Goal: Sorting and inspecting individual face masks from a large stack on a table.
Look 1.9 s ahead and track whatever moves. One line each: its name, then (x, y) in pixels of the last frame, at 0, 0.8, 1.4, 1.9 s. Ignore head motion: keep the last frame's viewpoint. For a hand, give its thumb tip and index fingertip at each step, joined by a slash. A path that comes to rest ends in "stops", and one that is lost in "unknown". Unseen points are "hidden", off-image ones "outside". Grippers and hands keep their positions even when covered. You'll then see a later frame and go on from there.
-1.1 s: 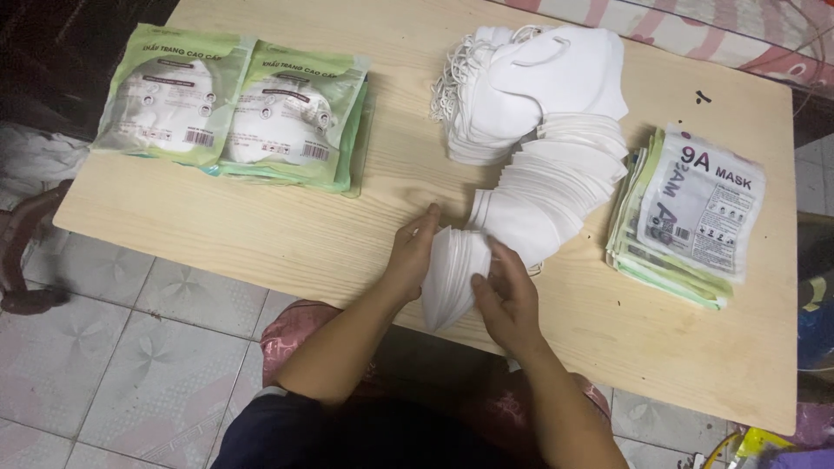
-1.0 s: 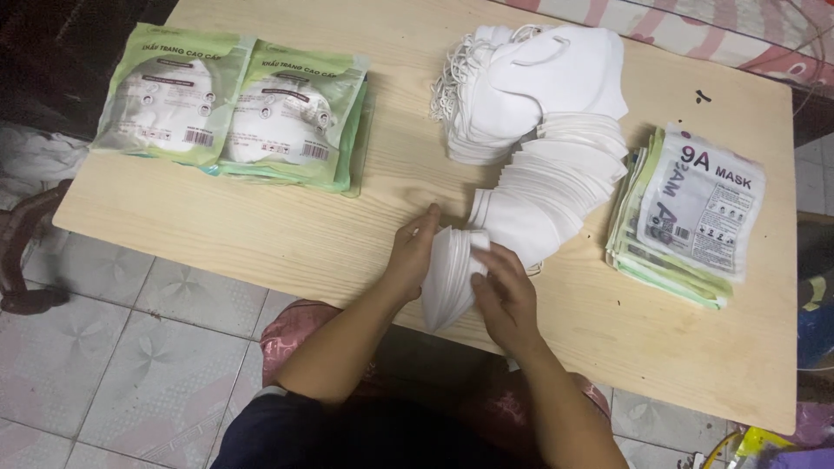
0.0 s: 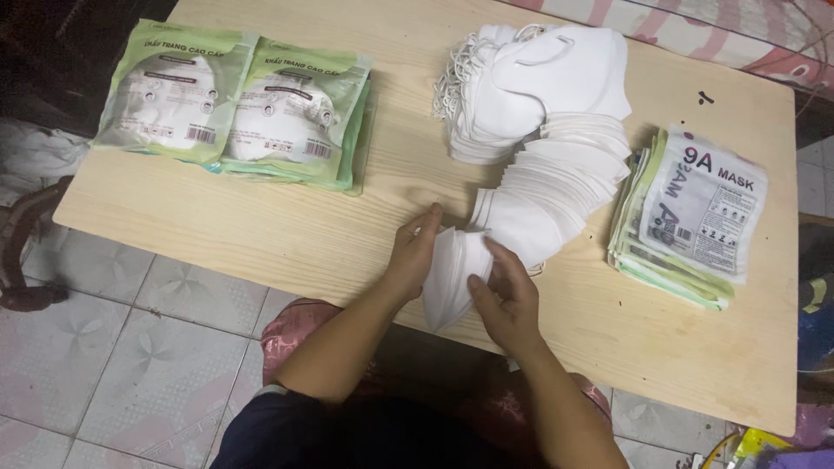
right hand: (476, 278)/(488, 243) (471, 286)/(474, 262) stops

